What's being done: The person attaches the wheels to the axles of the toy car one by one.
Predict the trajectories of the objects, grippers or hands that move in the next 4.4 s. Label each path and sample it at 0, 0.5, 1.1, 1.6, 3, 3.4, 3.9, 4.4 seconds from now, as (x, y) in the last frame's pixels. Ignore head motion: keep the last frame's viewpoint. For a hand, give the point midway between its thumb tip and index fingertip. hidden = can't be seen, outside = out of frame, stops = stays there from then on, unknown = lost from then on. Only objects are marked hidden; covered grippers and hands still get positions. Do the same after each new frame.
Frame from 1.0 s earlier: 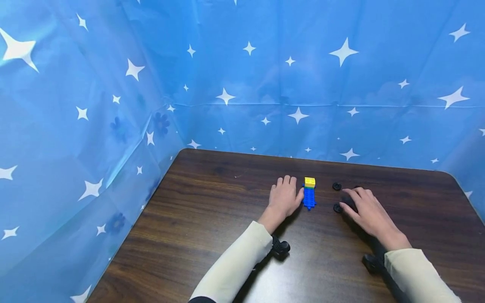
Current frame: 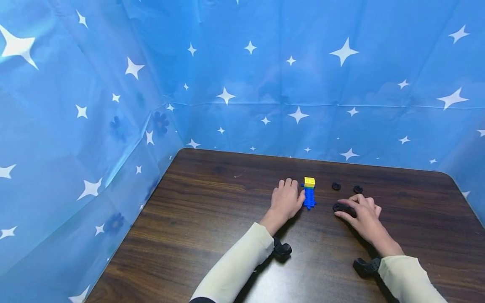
black toy wheel: (337, 208) (337, 208) (337, 207) (336, 208) (326, 198) (321, 198) (320, 200) (315, 202)
right hand: (324, 202) (326, 205) (326, 204) (324, 205) (316, 195) (312, 196) (311, 197) (306, 199)

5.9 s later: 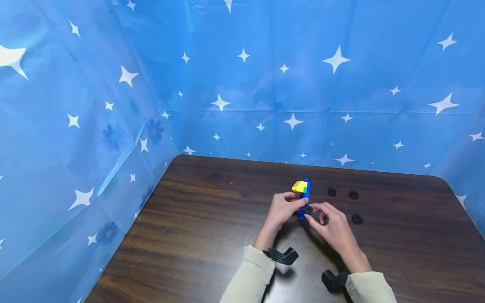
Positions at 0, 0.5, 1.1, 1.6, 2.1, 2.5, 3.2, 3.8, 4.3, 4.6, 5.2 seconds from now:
right hand: (298, 207) (300, 209) (301, 208) (300, 209) (302, 208) (302, 208) (302, 209) (300, 209) (301, 208) (315, 207) (337, 208)

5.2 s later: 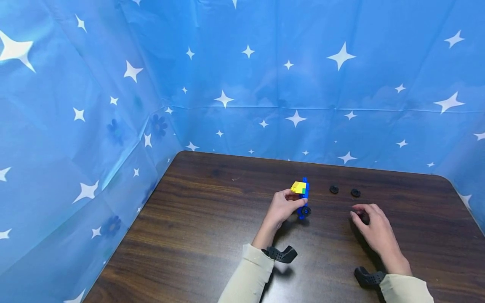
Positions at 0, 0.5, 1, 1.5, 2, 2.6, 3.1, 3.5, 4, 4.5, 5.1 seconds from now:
blue and yellow toy car body: (303, 195) (302, 195) (305, 196) (305, 199) (305, 199) (306, 199) (309, 200) (312, 201) stops
black toy wheel: (305, 210) (304, 211) (306, 213) (306, 215) (307, 216) (308, 215) (312, 215) (315, 217) stops
black toy wheel: (359, 217) (359, 217) (359, 217) (359, 217) (359, 216) (351, 209) (341, 200) (331, 199) (322, 197) stops
left hand: (294, 194) (293, 193) (295, 195) (296, 198) (296, 199) (297, 198) (300, 198) (302, 199) stops
right hand: (339, 206) (349, 206) (347, 210) (345, 212) (345, 213) (339, 205) (329, 198) (321, 196) (312, 194) stops

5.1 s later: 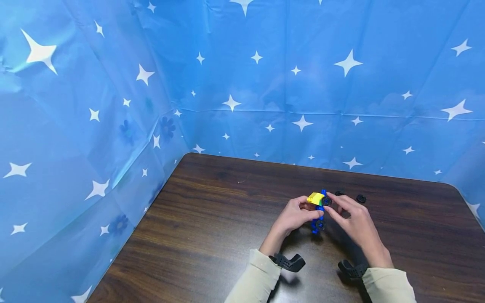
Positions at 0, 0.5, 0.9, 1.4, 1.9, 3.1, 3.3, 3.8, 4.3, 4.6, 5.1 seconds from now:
black toy wheel: (320, 224) (320, 224) (321, 226) (321, 226) (322, 225) (318, 216) (315, 213) (321, 210) (324, 207) (317, 199) (313, 201)
black toy wheel: (326, 200) (327, 200) (328, 202) (328, 202) (328, 202) (315, 193) (312, 191) (318, 195) hidden hidden hidden
right hand: (316, 198) (317, 199) (319, 201) (319, 200) (318, 200) (323, 203) (323, 204) (325, 205) (327, 205) (334, 204) (352, 202)

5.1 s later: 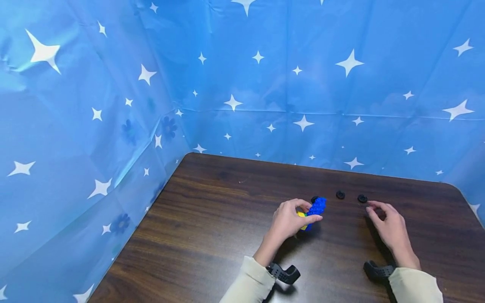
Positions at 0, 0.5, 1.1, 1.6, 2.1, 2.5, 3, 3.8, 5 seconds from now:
black toy wheel: (362, 199) (362, 199) (362, 199) (362, 199) (361, 199) (361, 199) (359, 201) (337, 202) (319, 203)
right hand: (354, 202) (355, 200) (352, 196) (351, 196) (348, 196) (349, 197) (347, 198) (327, 199) (311, 200)

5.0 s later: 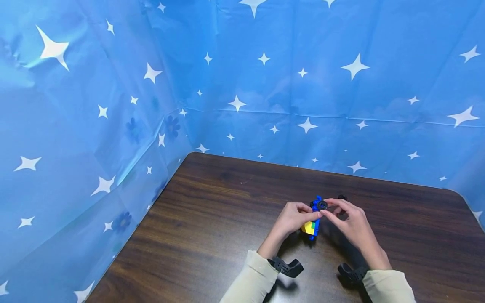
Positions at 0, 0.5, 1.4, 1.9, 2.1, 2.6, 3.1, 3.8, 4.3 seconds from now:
right hand: (313, 203) (314, 204) (316, 206) (316, 206) (314, 205) (330, 205) (337, 201) (335, 197) (334, 195)

